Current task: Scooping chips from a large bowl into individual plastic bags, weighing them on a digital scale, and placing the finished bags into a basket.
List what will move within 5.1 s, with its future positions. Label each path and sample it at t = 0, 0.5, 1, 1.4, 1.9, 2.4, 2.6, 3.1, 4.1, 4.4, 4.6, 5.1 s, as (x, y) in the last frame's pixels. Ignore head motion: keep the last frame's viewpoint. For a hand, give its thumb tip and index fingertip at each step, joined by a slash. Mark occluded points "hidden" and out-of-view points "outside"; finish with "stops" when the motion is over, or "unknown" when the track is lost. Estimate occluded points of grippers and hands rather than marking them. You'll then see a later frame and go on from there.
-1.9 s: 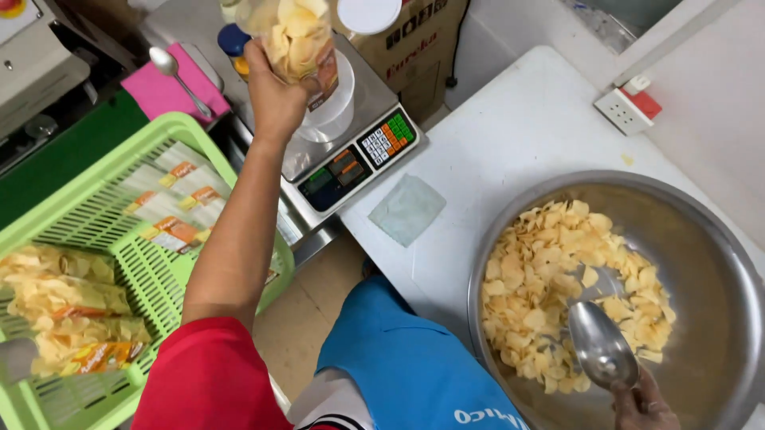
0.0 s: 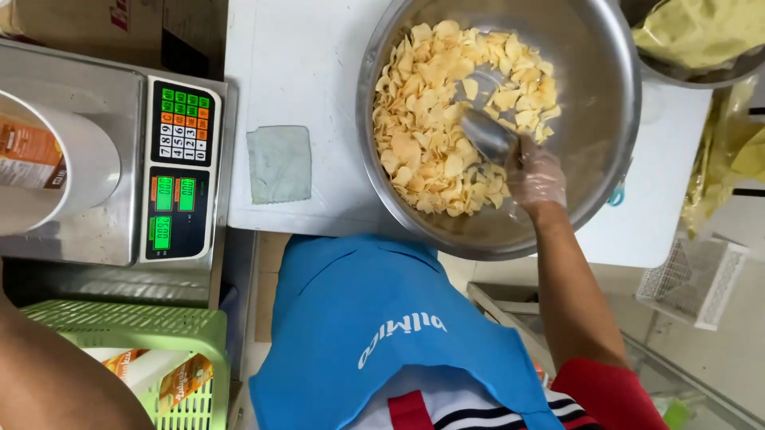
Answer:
metal scoop: (490, 136) (421, 103) (494, 122) (449, 169) (456, 155) (451, 85) (482, 99) (495, 88) (499, 48) (447, 79) (454, 80) (486, 75)
right hand: (505, 156)/(511, 144) (470, 115)/(439, 87) (531, 140)/(498, 121) (476, 163)/(458, 154) (496, 139)/(462, 130) (494, 96)/(473, 72) (514, 96)/(505, 83) (545, 75)/(514, 57) (526, 59)/(519, 45) (468, 89)/(454, 74) (469, 90)/(457, 61) (519, 82)/(503, 61)

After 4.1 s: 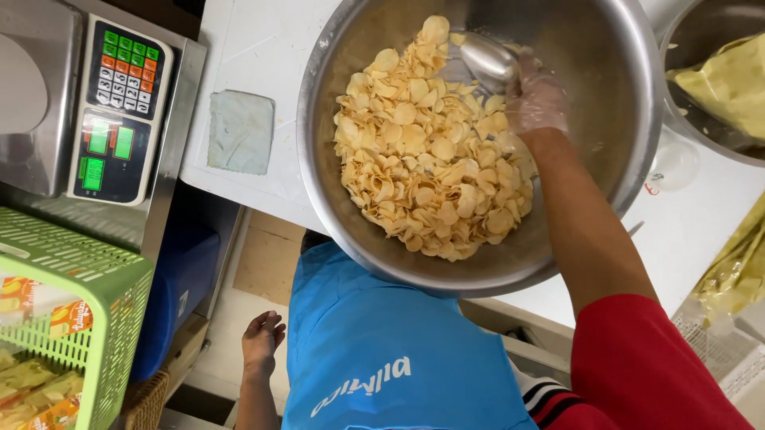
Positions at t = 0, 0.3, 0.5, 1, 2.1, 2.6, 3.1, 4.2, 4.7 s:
metal scoop: (488, 60) (419, 82) (423, 85) (450, 88) outside outside outside (483, 162) (454, 137)
left hand: (274, 312)/(273, 312) (275, 308)/(274, 307) (276, 312)/(277, 311) (277, 302)/(278, 301) (250, 304)/(255, 301) (247, 319)/(254, 321) (151, 384)/(149, 407) outside outside
right hand: (514, 80)/(513, 61) (439, 99)/(430, 78) (435, 100)/(433, 64) (484, 107)/(475, 77) outside unknown

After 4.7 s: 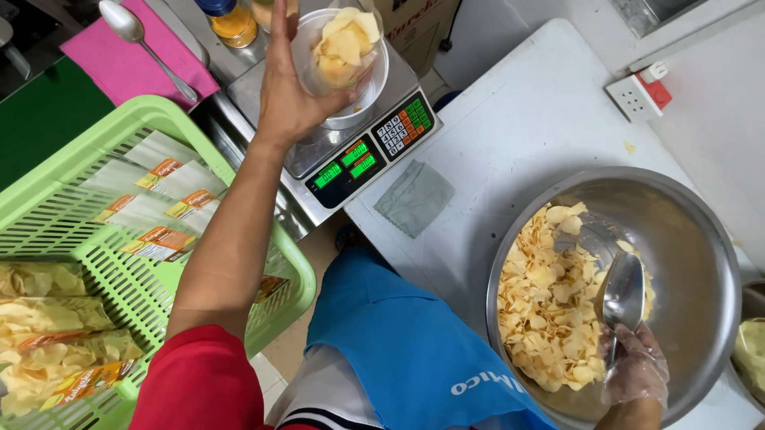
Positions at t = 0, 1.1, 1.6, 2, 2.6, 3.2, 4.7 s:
metal scoop: (623, 293) (615, 296) (622, 295) (632, 274) (567, 239) (597, 278) (606, 267)
clear plastic bag of chips: (341, 54) (353, 87) stops
left hand: (357, 94)/(277, 1) (351, 134)/(290, 31) (292, 97)/(287, 82) (394, 303)/(396, 283) (331, 416)/(336, 411) (329, 361)/(324, 355) (337, 366)/(332, 358)
right hand: (616, 330)/(634, 315) (607, 332)/(623, 320) (622, 323)/(629, 315) (648, 295)/(649, 294) (580, 256)/(576, 235) (625, 285)/(610, 273) (622, 293)/(621, 273)

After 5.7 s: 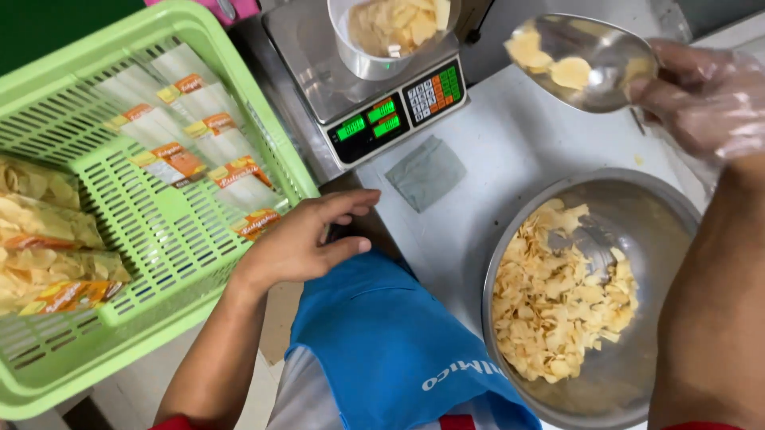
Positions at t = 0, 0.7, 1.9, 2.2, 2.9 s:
metal scoop: (586, 63) (518, 9) (558, 262) (567, 266) (575, 259)
clear plastic bag of chips: (397, 24) (407, 22) (396, 24) (382, 6) hidden
left hand: (369, 246)/(382, 195) (397, 86)/outside (383, 14)/(373, 14) outside (89, 140)/(82, 134)
right hand: (645, 70)/(629, 62) (568, 25)/(566, 0) (562, 300)/(576, 285) (574, 305)/(583, 286) (585, 290)/(581, 275)

